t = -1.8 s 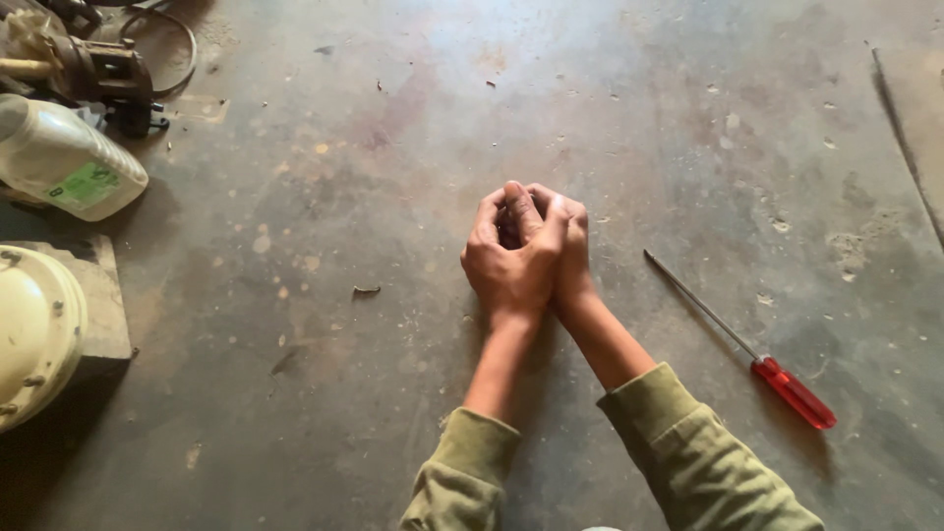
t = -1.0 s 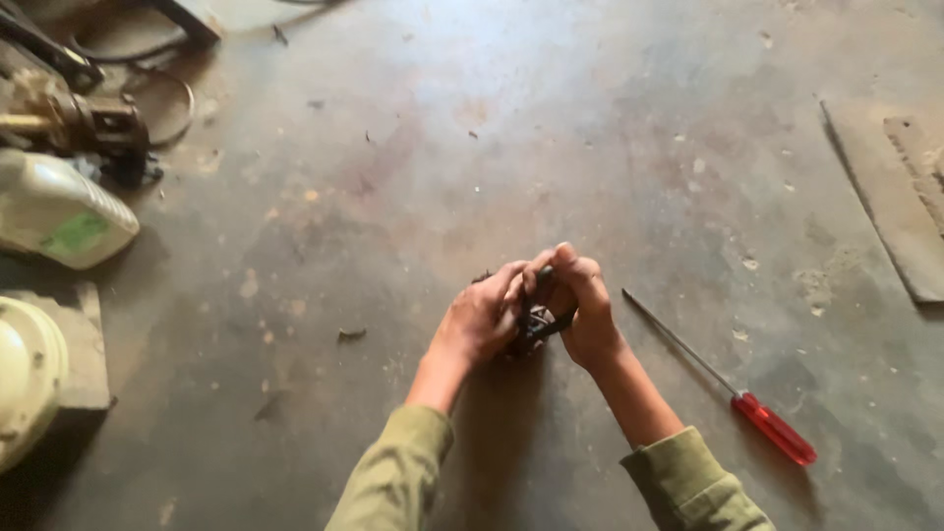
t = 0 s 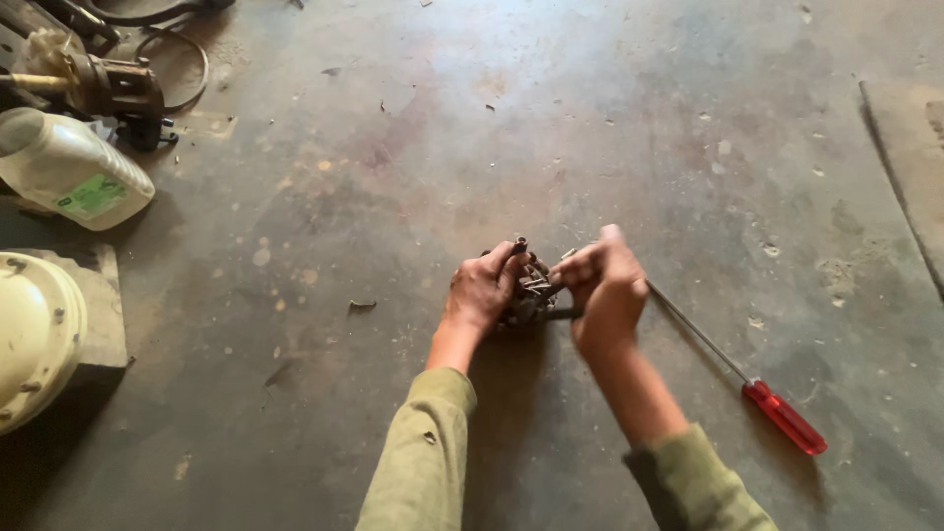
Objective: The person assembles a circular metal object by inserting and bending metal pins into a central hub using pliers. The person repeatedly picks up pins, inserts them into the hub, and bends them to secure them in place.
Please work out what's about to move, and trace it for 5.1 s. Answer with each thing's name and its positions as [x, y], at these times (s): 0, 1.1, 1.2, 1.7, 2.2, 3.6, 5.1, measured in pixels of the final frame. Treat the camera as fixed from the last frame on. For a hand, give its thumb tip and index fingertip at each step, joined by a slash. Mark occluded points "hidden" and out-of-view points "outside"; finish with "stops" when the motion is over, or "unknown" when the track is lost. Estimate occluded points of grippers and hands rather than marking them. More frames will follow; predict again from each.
dark-handled cutting pliers: [555, 307] [532, 343] [530, 346] [504, 372] [556, 329] [613, 322] [612, 333]
circular metal hub with pins: [521, 291] [533, 288] [534, 291] [523, 290] [520, 293] [546, 296] [550, 298]
left hand: [522, 253]/[521, 248] [534, 255]/[531, 249] [533, 253]/[531, 251] [509, 266]/[500, 262] [510, 275]/[511, 266] [541, 264]/[538, 259] [546, 262]/[540, 256]
right hand: [616, 228]/[593, 264] [543, 347]/[547, 365] [482, 420]/[509, 423] [452, 446]/[445, 430] [575, 281]/[555, 308] [681, 271]/[683, 297] [672, 359]/[626, 285]

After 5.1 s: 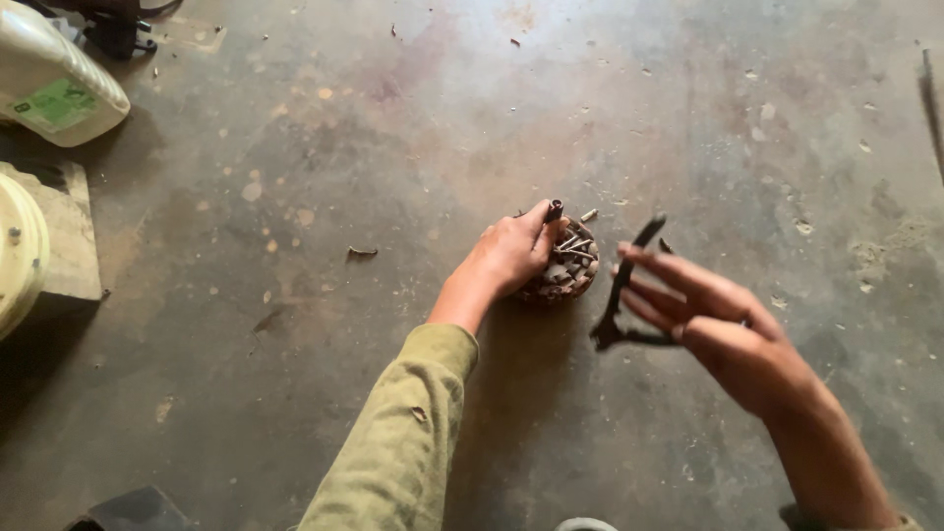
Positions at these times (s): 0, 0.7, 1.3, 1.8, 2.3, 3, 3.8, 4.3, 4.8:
dark-handled cutting pliers: [624, 302] [597, 254] [606, 253] [596, 253] [614, 278] [684, 457] [580, 383] [588, 369] [641, 281]
left hand: [558, 223]/[550, 216] [566, 219]/[558, 213] [573, 218]/[565, 213] [564, 221]/[560, 208] [568, 221]/[559, 210] [572, 220]/[556, 218] [579, 230]/[571, 217] [581, 253]/[588, 223] [581, 243]/[583, 216]
right hand: [686, 333]/[645, 253] [645, 278]/[604, 198] [681, 185]/[644, 190] [622, 161]/[637, 203] [689, 229]/[680, 255] [649, 437]/[643, 435] [608, 415]/[591, 401] [618, 434]/[572, 371] [699, 333]/[666, 209]

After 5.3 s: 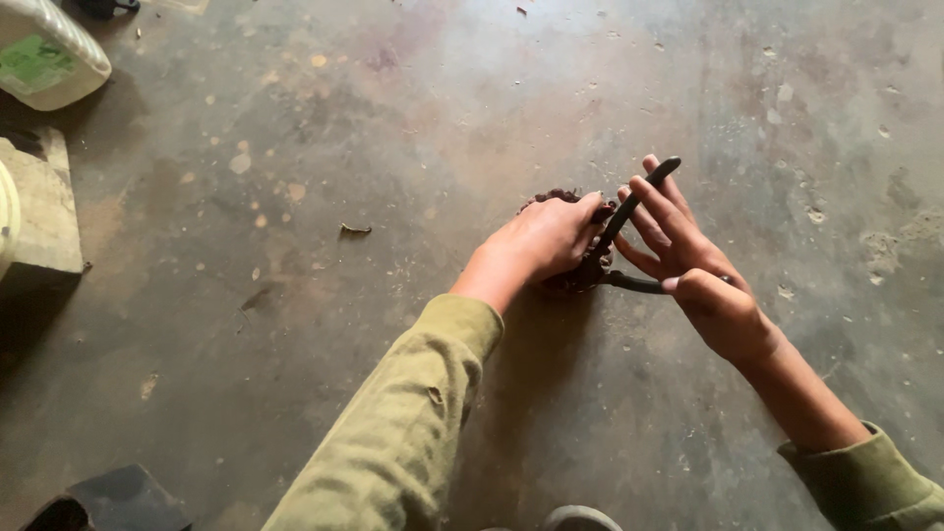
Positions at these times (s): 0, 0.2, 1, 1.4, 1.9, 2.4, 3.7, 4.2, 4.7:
dark-handled cutting pliers: [619, 251] [613, 255] [603, 251] [600, 247] [571, 224] [579, 209] [585, 249] [591, 255] [580, 224]
circular metal hub with pins: [566, 245] [565, 245] [566, 249] [561, 249] [544, 256] [542, 235] [553, 259] stops
left hand: [595, 224]/[586, 219] [602, 222]/[589, 217] [583, 215]/[580, 205] [567, 210]/[570, 195] [542, 202]/[553, 178] [651, 278]/[587, 165] [562, 224]/[575, 206] [564, 223]/[559, 204] [552, 217]/[549, 193]
right hand: [678, 296]/[634, 179] [674, 301]/[632, 185] [650, 251]/[621, 170] [636, 246]/[609, 164] [572, 226]/[563, 196] [592, 181]/[575, 176] [607, 221]/[589, 210] [614, 215]/[605, 206] [566, 212]/[566, 205]

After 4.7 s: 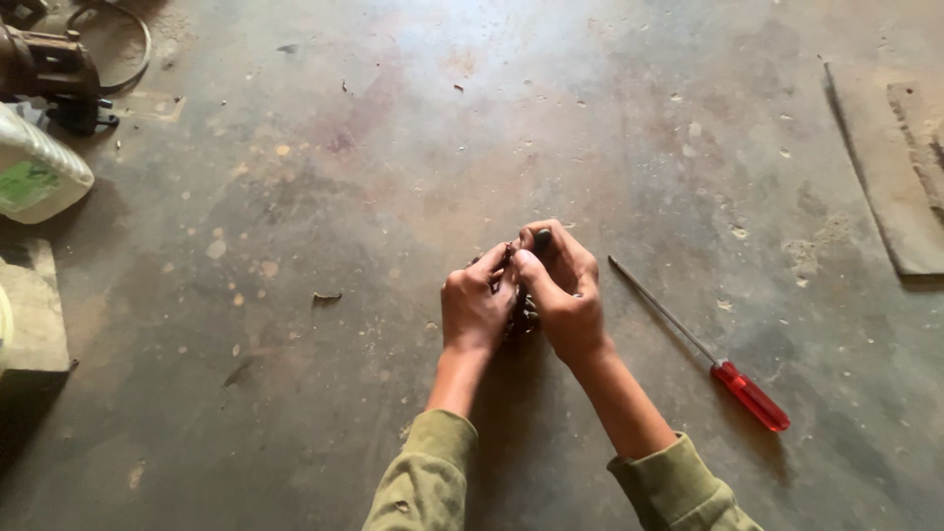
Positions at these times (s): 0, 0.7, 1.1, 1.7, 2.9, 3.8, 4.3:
dark-handled cutting pliers: [534, 265] [516, 237] [472, 274] [451, 258] [490, 267] [536, 301] [555, 315]
circular metal hub with pins: [510, 299] hidden hidden [531, 310] [531, 310] [502, 277] [496, 293]
left hand: [514, 260]/[508, 239] [574, 320]/[513, 221] [547, 300]/[485, 244] [521, 258]/[459, 239] [560, 266]/[533, 249] [491, 181]/[496, 235] [543, 208]/[529, 254]
right hand: [520, 256]/[519, 251] [502, 234]/[496, 240] [473, 242]/[463, 255] [457, 223]/[462, 253] [495, 223]/[488, 263] [496, 309]/[501, 327] [635, 249]/[613, 278]

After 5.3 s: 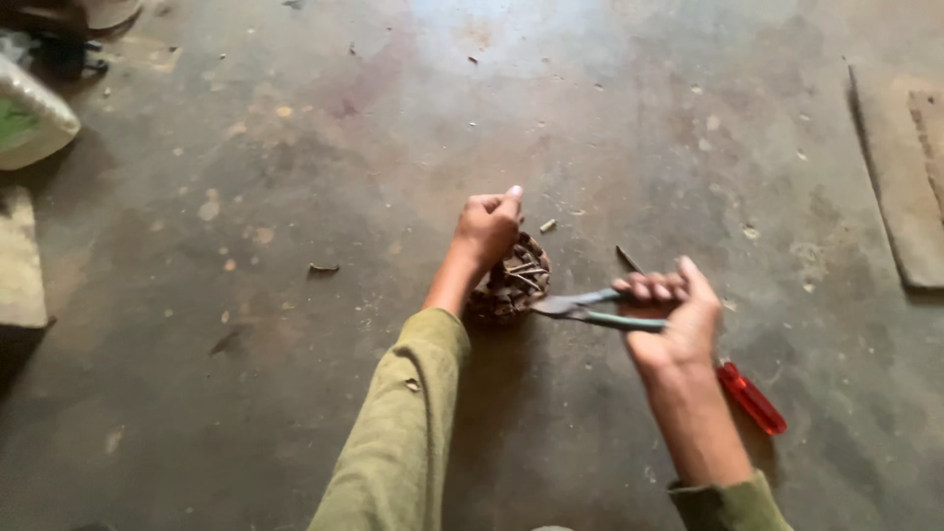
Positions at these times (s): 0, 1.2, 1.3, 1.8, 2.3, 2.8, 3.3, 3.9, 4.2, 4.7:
dark-handled cutting pliers: [593, 308] [638, 373] [643, 369] [666, 385] [618, 333] [611, 368] [612, 368] [585, 302] [583, 285] [566, 270]
left hand: [518, 185]/[515, 225] [588, 223]/[574, 236] [595, 249]/[570, 257] [543, 307]/[535, 270] [520, 235]/[515, 217] [550, 234]/[545, 214] [550, 231]/[542, 214] [544, 231]/[537, 220] [542, 232]/[533, 226] [553, 232]/[546, 222]
right hand: [686, 250]/[682, 286] [645, 390]/[611, 334] [646, 387]/[622, 324] [678, 397]/[657, 331] [646, 374]/[651, 248] [638, 388]/[596, 326] [637, 395]/[599, 324] [632, 335]/[596, 219] [628, 308]/[590, 201] [621, 308]/[569, 190]

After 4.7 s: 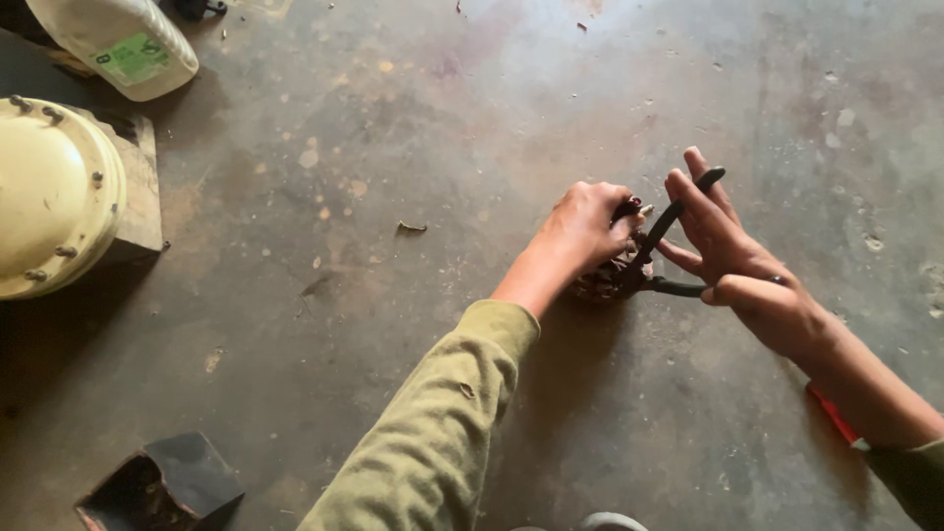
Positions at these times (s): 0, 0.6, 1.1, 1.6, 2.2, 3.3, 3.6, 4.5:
dark-handled cutting pliers: [658, 258] [654, 261] [659, 258] [655, 256] [655, 261] [632, 254] [620, 256] [621, 212]
circular metal hub with pins: [609, 263] [615, 262] [617, 265] [614, 263] [608, 265] [598, 266] [590, 266] [587, 270]
left hand: [637, 218]/[630, 207] [639, 217]/[639, 210] [646, 224]/[644, 214] [634, 218]/[624, 212] [626, 216]/[624, 207] [613, 217]/[617, 201] [607, 215]/[601, 205] [610, 230]/[605, 223]
right hand: [715, 304]/[673, 174] [701, 305]/[658, 184] [709, 277]/[674, 191] [706, 279]/[684, 178] [714, 287]/[671, 202] [661, 221]/[641, 173] [625, 244]/[620, 203] [589, 218]/[602, 164]

